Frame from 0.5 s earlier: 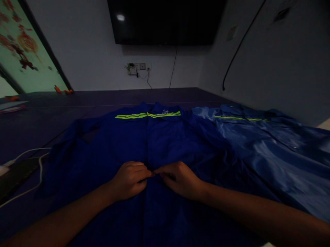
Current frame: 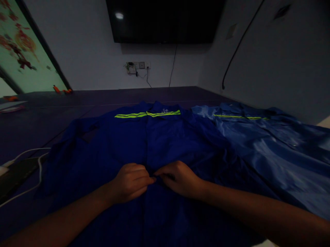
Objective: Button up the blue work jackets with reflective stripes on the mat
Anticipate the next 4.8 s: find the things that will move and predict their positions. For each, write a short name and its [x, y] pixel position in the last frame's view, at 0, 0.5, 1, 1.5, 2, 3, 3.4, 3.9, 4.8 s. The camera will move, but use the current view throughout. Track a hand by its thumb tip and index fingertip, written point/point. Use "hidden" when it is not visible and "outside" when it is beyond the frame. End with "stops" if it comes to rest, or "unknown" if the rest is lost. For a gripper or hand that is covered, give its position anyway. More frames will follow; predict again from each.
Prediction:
left hand: [148, 182]/[154, 181] [148, 182]/[150, 182] [159, 231]/[149, 225] [163, 233]/[158, 226] [152, 192]/[156, 191] [152, 188]/[151, 187] [157, 200]/[145, 200] [160, 201]/[144, 198] [154, 186]/[150, 191]
right hand: [163, 177]/[152, 177] [159, 181]/[157, 180] outside/[175, 232] [164, 211]/[172, 213] [161, 173]/[168, 179] [156, 194]/[158, 187] [158, 192]/[160, 190] [160, 193]/[159, 191] [159, 179]/[161, 184]

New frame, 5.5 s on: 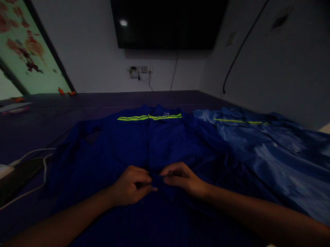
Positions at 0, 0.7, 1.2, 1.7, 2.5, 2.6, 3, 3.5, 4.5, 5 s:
left hand: [157, 188]/[152, 193] [156, 191]/[144, 198] [157, 194]/[145, 196] [157, 194]/[155, 188] [153, 189]/[152, 193] [153, 189]/[152, 194] [150, 186]/[150, 192] [147, 187]/[148, 191] [151, 189]/[148, 188] [151, 187]/[147, 186]
right hand: [163, 180]/[159, 183] [160, 199]/[158, 187] [159, 203]/[157, 189] [158, 206]/[157, 191] [156, 205]/[156, 192] [157, 206]/[157, 192] [159, 218]/[157, 189] [160, 196]/[157, 188] [159, 194]/[159, 184] [159, 199]/[158, 181]

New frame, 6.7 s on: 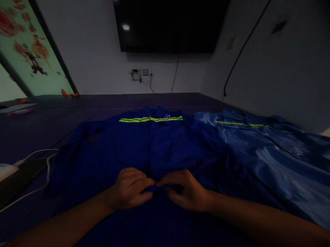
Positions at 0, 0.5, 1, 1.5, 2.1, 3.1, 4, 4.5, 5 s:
left hand: [153, 188]/[153, 185] [152, 187]/[154, 182] [151, 190]/[156, 184] [153, 190]/[156, 185] [159, 214]/[145, 208] [155, 185]/[146, 195] [148, 160]/[145, 148] [148, 149]/[144, 140] [149, 137]/[143, 132]
right hand: [168, 191]/[156, 189] [164, 190]/[155, 177] [162, 190]/[155, 184] [162, 188]/[152, 187] [162, 197]/[158, 197] [170, 222]/[155, 208] [162, 164]/[161, 151] [159, 149]/[161, 139] [157, 137]/[161, 131]

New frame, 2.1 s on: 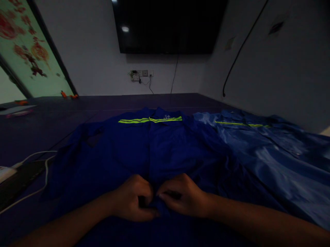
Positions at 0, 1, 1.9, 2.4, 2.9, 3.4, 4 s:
left hand: [158, 216]/[143, 209] [153, 186]/[144, 197] [148, 161]/[145, 149] [147, 150]/[143, 141] [148, 138]/[142, 133] [148, 134]/[142, 129] [140, 124]/[131, 121]
right hand: [161, 199]/[157, 199] [169, 224]/[154, 210] [161, 165]/[160, 151] [158, 150]/[160, 140] [157, 138]/[161, 131] [157, 132]/[165, 126] [168, 123]/[175, 117]

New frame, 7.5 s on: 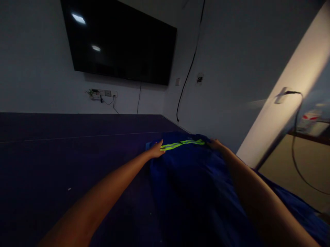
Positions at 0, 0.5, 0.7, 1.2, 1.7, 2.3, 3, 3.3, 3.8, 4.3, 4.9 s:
dark blue work jacket with reflective stripes: [199, 182] [212, 202] [183, 234] stops
left hand: [165, 153]/[163, 140] [155, 179]/[156, 176] [132, 189]/[127, 193] [17, 237]/outside [28, 242]/outside [26, 245]/outside [26, 245]/outside [26, 246]/outside outside outside outside

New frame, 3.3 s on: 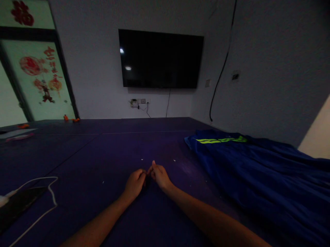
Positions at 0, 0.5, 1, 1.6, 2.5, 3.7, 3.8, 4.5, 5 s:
right hand: [155, 160]/[148, 175] [155, 160]/[148, 175] [154, 160]/[148, 175] [155, 160]/[148, 174] [154, 160]/[148, 174] [154, 160]/[148, 174] [154, 160]/[148, 174] [153, 161]/[147, 174] [171, 159]/[171, 154]

